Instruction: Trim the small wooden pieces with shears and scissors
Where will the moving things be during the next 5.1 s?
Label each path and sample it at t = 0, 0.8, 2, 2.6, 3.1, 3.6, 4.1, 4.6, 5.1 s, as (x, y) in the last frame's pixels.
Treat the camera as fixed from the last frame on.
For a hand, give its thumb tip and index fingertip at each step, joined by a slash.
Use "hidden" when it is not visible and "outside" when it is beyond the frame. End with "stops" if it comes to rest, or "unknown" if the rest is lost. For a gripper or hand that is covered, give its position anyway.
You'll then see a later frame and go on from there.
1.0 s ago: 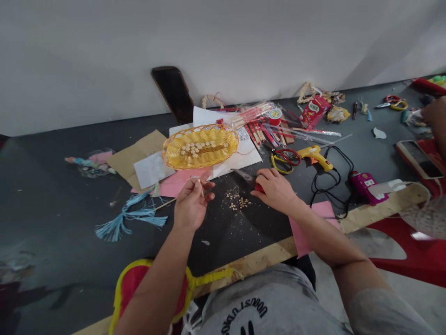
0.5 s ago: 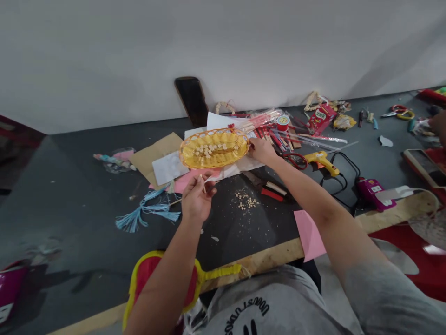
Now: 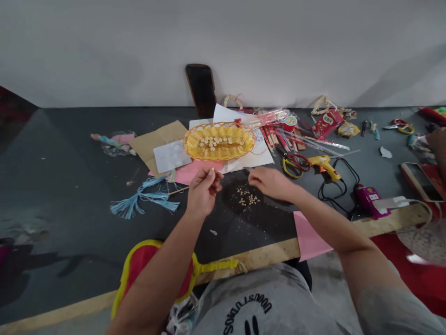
red and white handled shears: (259, 181) (265, 185) (265, 183) (263, 188) (260, 178) (247, 190) (246, 193) stops
short wooden stick: (213, 173) (221, 174) (241, 191) (244, 205) (226, 178) (223, 175) (221, 177) stops
left hand: (219, 171)/(216, 175) (226, 174)/(223, 175) (248, 195)/(243, 199) (258, 215)/(252, 217) (230, 179)/(230, 183) (227, 178)/(225, 182) (227, 179)/(226, 182) (226, 179)/(225, 183) (227, 179)/(226, 187)
right hand: (252, 179)/(251, 181) (271, 194)/(270, 189) (267, 186)/(265, 185) (265, 187)/(267, 184) (269, 192)/(260, 184) (263, 200)/(252, 194) (260, 201)/(250, 196) (260, 203)/(249, 197) (257, 202)/(249, 182)

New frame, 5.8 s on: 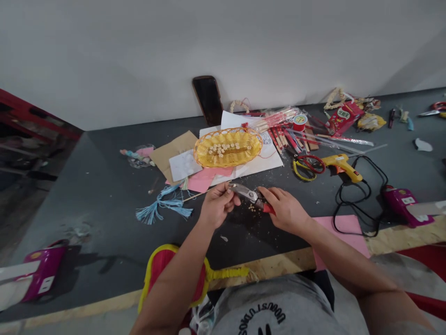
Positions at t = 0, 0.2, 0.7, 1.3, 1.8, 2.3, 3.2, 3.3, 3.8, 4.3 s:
left hand: (238, 189)/(232, 196) (236, 194)/(231, 197) (239, 188)/(235, 190) (239, 194)/(232, 196) (240, 189)/(235, 193) (240, 190)/(235, 196) (241, 193)/(232, 195) (241, 195)/(232, 195) (241, 189)/(234, 193) (235, 200)/(233, 198)

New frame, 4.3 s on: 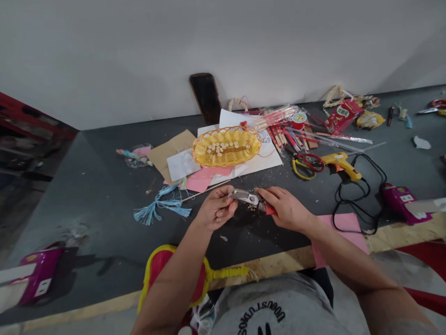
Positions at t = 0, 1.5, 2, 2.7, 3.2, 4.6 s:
red and white handled shears: (257, 201) (258, 199) (258, 200) (257, 199) (258, 202) (308, 160)
short wooden stick: (229, 194) (228, 189) (230, 191) (228, 188) (230, 192) (236, 187)
left hand: (233, 200)/(232, 198) (240, 193)/(234, 197) (239, 197)/(235, 196) (241, 192)/(236, 196) (237, 199)/(234, 198) (242, 187)/(240, 191)
right hand: (272, 210)/(255, 191) (273, 208)/(257, 188) (274, 209)/(258, 192) (271, 209)/(257, 189) (273, 211)/(256, 192) (301, 166)/(301, 168)

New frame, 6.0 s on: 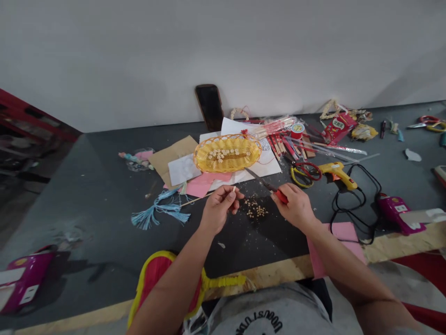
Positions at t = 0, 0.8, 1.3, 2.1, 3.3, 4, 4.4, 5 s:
red and white handled shears: (270, 188) (260, 197) (260, 199) (256, 203) (256, 206) (259, 210) stops
short wooden stick: (233, 190) (230, 184) (231, 185) (229, 190) (231, 195) (232, 200) stops
left hand: (239, 192)/(237, 192) (234, 187)/(232, 193) (234, 189)/(232, 196) (234, 192)/(229, 199) (235, 198)/(233, 201) (238, 201)/(238, 207) (239, 202)/(233, 208) (242, 200)/(236, 205)
right hand: (273, 194)/(277, 199) (269, 202)/(270, 209) (268, 204)/(269, 207) (268, 211)/(261, 210) (267, 213)/(259, 210) (270, 214)/(259, 203) (269, 213)/(257, 197) (272, 213)/(260, 199)

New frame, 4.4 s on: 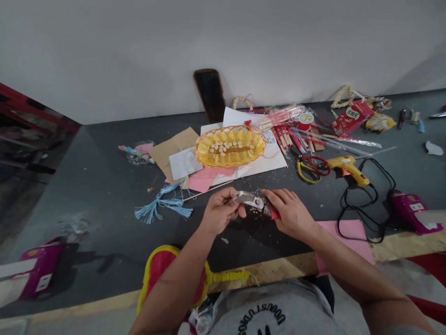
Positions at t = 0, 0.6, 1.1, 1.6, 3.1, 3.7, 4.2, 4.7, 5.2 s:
red and white handled shears: (262, 205) (263, 204) (262, 203) (263, 204) (263, 203) (263, 204) (265, 193) (279, 186) (283, 188)
short wooden stick: (235, 197) (236, 195) (236, 195) (236, 194) (236, 195) (238, 194) (239, 189) stops
left hand: (243, 200)/(236, 205) (245, 198)/(239, 202) (244, 195)/(244, 202) (246, 195)/(241, 203) (246, 196)/(242, 202) (245, 196)/(239, 202) (244, 189)/(240, 193) stops
right hand: (274, 209)/(261, 192) (277, 209)/(264, 195) (276, 209)/(263, 190) (275, 208)/(264, 197) (276, 208)/(263, 190) (277, 208)/(266, 198) (270, 202)/(267, 185) (293, 189)/(290, 178) (356, 170)/(356, 166)

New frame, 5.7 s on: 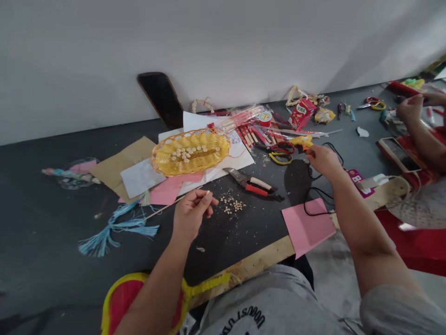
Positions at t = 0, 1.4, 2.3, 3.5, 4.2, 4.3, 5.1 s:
red and white handled shears: (251, 184) (247, 183) (233, 189) (229, 197) stops
short wooden stick: (208, 194) (206, 190) (198, 188) (200, 191) (201, 192) stops
left hand: (214, 194)/(211, 197) (210, 191)/(211, 188) (202, 190)/(205, 189) (207, 191)/(208, 194) (207, 190)/(209, 195) (206, 191)/(209, 196) (208, 193)/(211, 199)
right hand: (308, 156)/(307, 154) (256, 188)/(257, 189) (248, 196)/(238, 193) (242, 204)/(234, 201) (242, 204)/(236, 202) (243, 205)/(234, 195) (244, 205)/(231, 190)

